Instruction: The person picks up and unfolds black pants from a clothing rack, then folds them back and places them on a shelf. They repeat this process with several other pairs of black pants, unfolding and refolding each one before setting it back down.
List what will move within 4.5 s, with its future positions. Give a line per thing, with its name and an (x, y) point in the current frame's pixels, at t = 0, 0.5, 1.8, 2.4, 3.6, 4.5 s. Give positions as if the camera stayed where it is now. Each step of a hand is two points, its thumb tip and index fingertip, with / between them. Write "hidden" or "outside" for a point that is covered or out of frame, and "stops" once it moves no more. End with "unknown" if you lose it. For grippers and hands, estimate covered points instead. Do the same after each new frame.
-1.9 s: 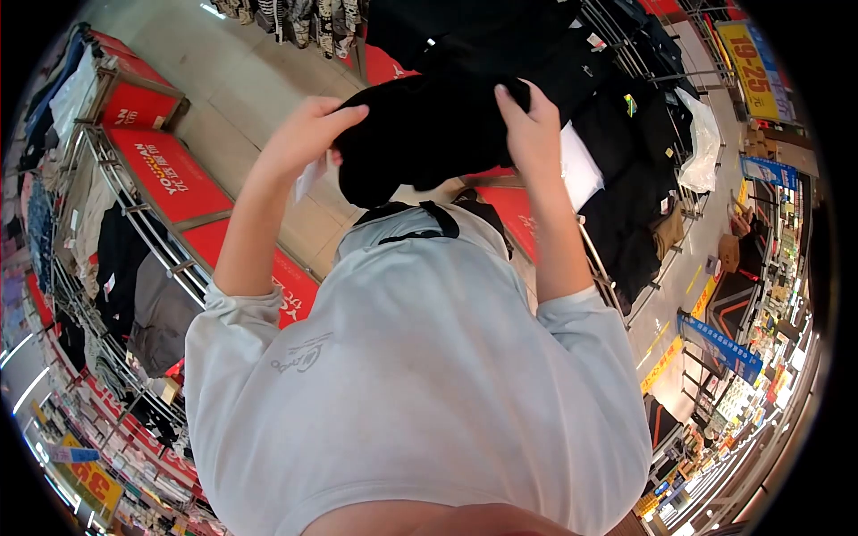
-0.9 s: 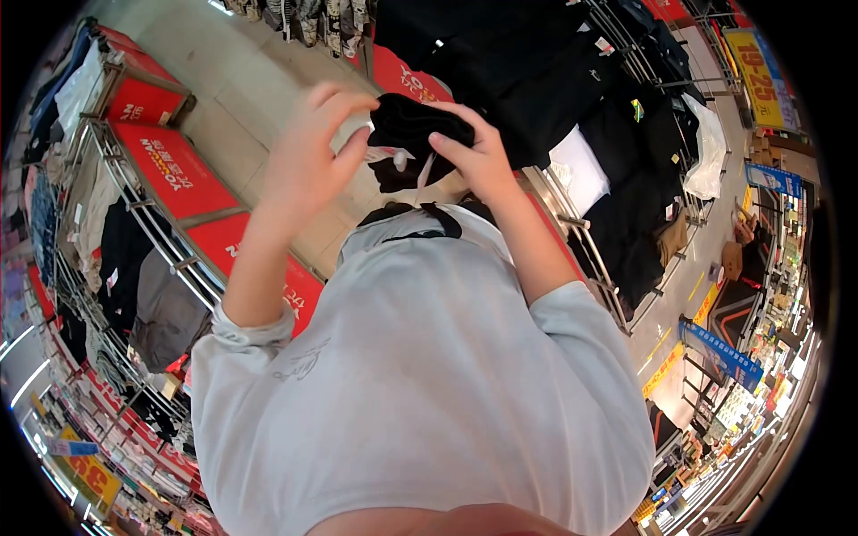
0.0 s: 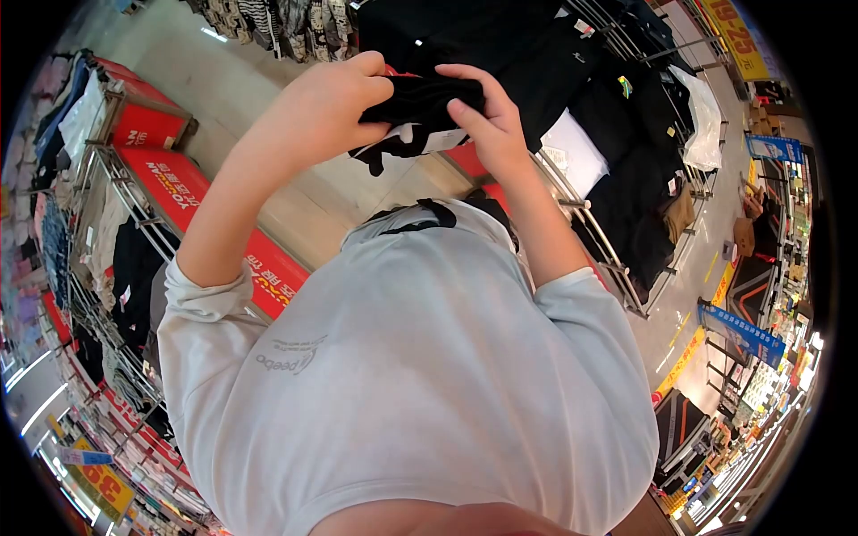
black pants with rhinestone motif and white label: (416, 110) (424, 117) (327, 39) outside hidden outside
left hand: (378, 119)/(370, 98) (400, 114)/(390, 80) (316, 15)/(314, 2) outside unknown
right hand: (446, 104)/(443, 68) (485, 104)/(477, 60) outside outside unknown

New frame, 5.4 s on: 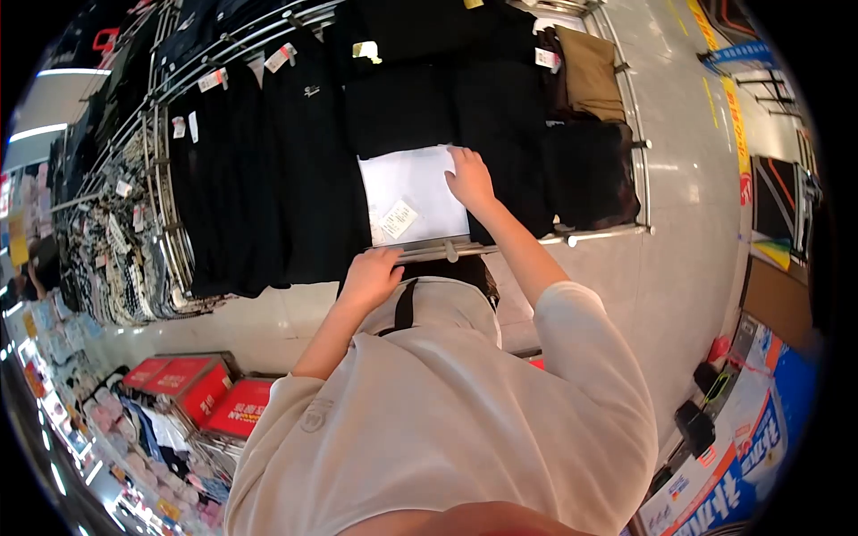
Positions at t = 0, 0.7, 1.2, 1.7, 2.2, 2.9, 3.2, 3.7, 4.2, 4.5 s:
folded black pants: (399, 114) (398, 110) (568, 84) (590, 173) (598, 172) stops
black pants with gold and white tags: hidden hidden (397, 107) (397, 107) (387, 108) (457, 189) (441, 259) (400, 312) (331, 435) (323, 481)
left hand: (401, 272)/(401, 256) (401, 263)/(398, 247) (397, 255)/(397, 237) (413, 256)/(413, 237) (384, 276)/(380, 258) (360, 215)/(390, 203) (397, 246)/(407, 213) (384, 321)/(351, 273) (302, 448)/(284, 431) (303, 474)/(284, 459)
right hand: (448, 173)/(447, 152) (420, 116)/(413, 107) (607, 81)/(604, 54) (540, 187)/(553, 181) (414, 134)/(404, 120) (465, 161)/(450, 158) (416, 253)/(411, 226) (378, 325)/(364, 304) (358, 387)/(350, 376) (355, 454)/(326, 440)

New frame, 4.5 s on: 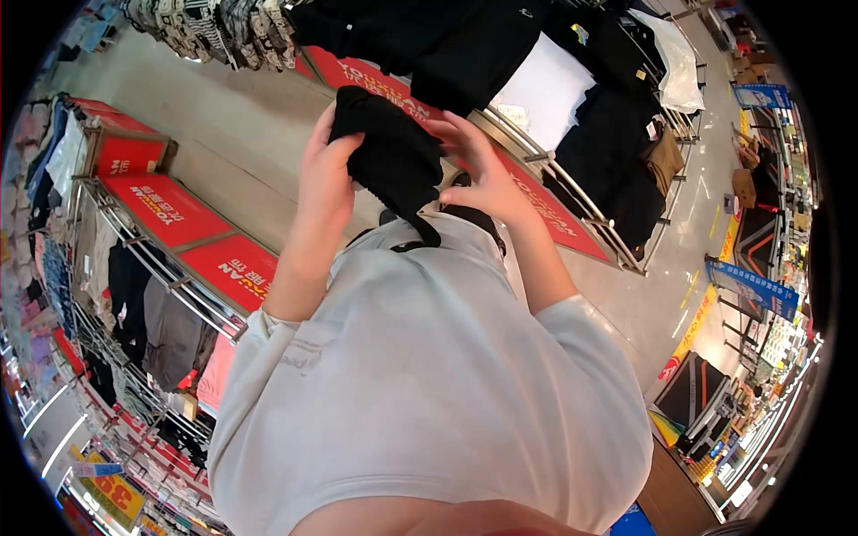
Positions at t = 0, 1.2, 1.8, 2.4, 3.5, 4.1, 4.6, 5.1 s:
black pants with gold and white tags: (391, 154) (339, 152) (341, 146) (338, 140) outside (496, 23) (496, 29) (497, 35)
left hand: (359, 129)/(358, 93) (298, 140)/(310, 130) (314, 95)/(322, 54) (337, 83)/(318, 59) outside outside unknown
right hand: (443, 174)/(450, 119) (375, 162)/(357, 134) (375, 88)/(368, 58) (382, 81)/(386, 62) outside outside unknown

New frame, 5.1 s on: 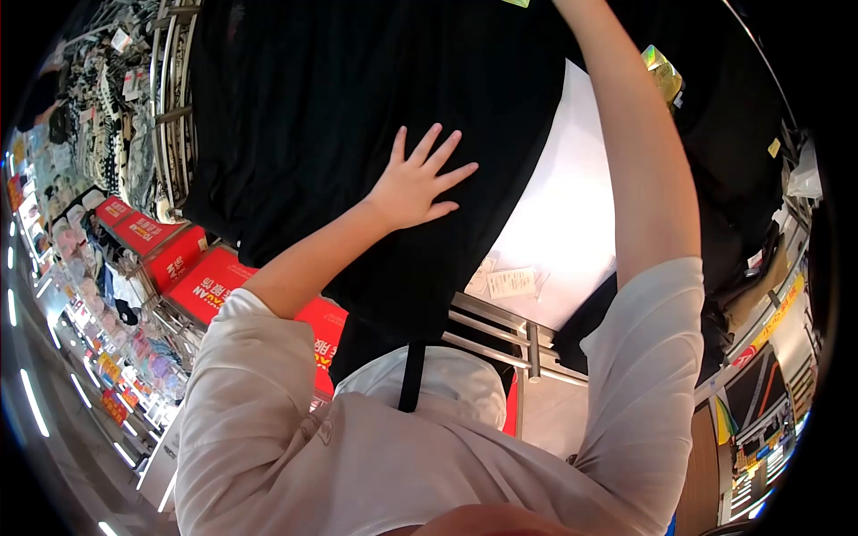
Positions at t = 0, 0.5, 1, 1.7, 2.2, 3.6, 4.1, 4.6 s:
black pants with gold and white tags: (449, 154) (455, 132) stops
folded black pants with gold tag: (684, 94) (684, 94) (684, 94) (684, 94) (684, 94) (692, 364) (676, 364) (676, 364)
left hand: (454, 206)/(473, 166) (451, 217)/(465, 173) (403, 339)/(403, 313) (579, 266)/(581, 222) (623, 276)/(624, 247) (601, 363)/(608, 343) (587, 357)/(591, 338) (561, 329)/(564, 309)
right hand: outside outside (486, 365)/(498, 351) (676, 262)/(719, 246) (711, 150)/(736, 119) (670, 389)/(677, 389) (723, 248)/(760, 228) (698, 149)/(737, 109)

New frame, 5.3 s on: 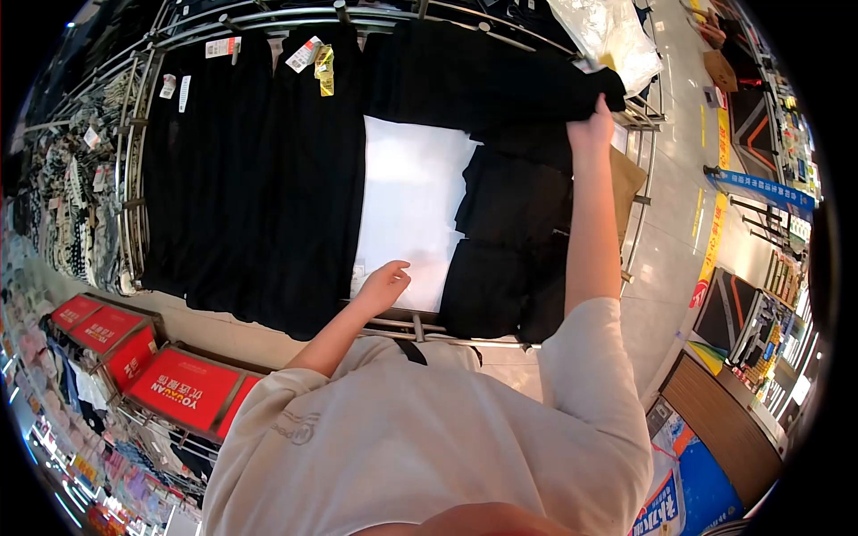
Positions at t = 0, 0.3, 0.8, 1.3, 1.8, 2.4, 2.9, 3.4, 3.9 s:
black pants with gold and white tags: (536, 91) (601, 134) (353, 280) (344, 335) (293, 415) (229, 459) (205, 463) (205, 474) (212, 508)
left hand: (408, 279)/(407, 266) (424, 267)/(429, 254) (297, 222)/(348, 216) (300, 378)/(289, 326) (242, 482)/(217, 465) (216, 526)/(204, 520) outside outside outside
right hand: (600, 91)/(585, 77) (623, 137)/(605, 116) (376, 335)/(356, 314) (372, 428)/(361, 365) (305, 487)/(293, 480) (249, 470)/(241, 449) (279, 480)/(259, 453) (252, 471)/(249, 474) (256, 487)/(232, 480)

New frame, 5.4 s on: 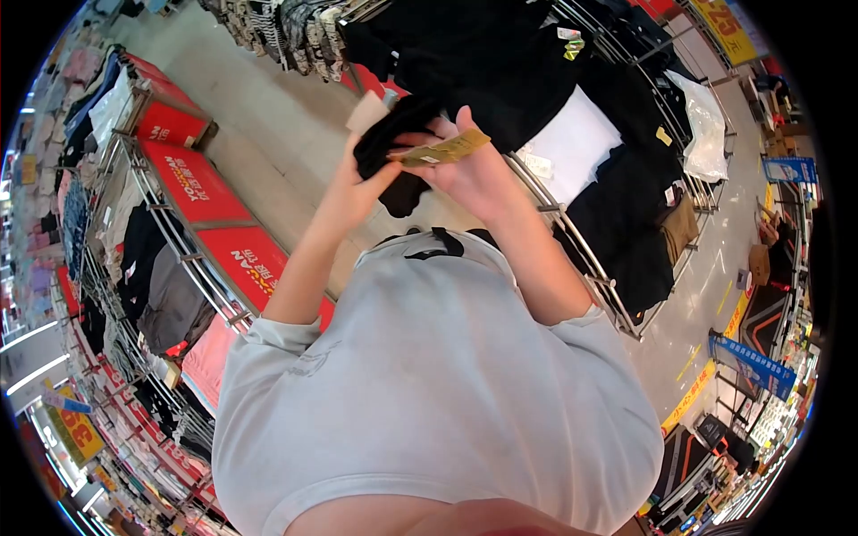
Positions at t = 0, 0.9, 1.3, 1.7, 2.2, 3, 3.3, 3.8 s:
black pants with gold and white tags: (398, 137) (415, 111) (492, 110) (501, 134) (535, 131) (525, 147) (485, 114) (511, 24)
left hand: (397, 162)/(388, 134) (399, 108)/(387, 88) (494, 159)/(476, 101) (486, 99)/(468, 82) (514, 134)/(507, 63) (509, 163)/(515, 129) (464, 119)/(459, 106) (464, 34)/(494, 10)
right hand: (464, 104)/(405, 118) (478, 147)/(481, 120) (470, 128)/(484, 96) (497, 129)/(490, 108) (543, 131)/(529, 117) (527, 174)/(535, 139) (482, 146)/(486, 118) (523, 36)/(520, 20)

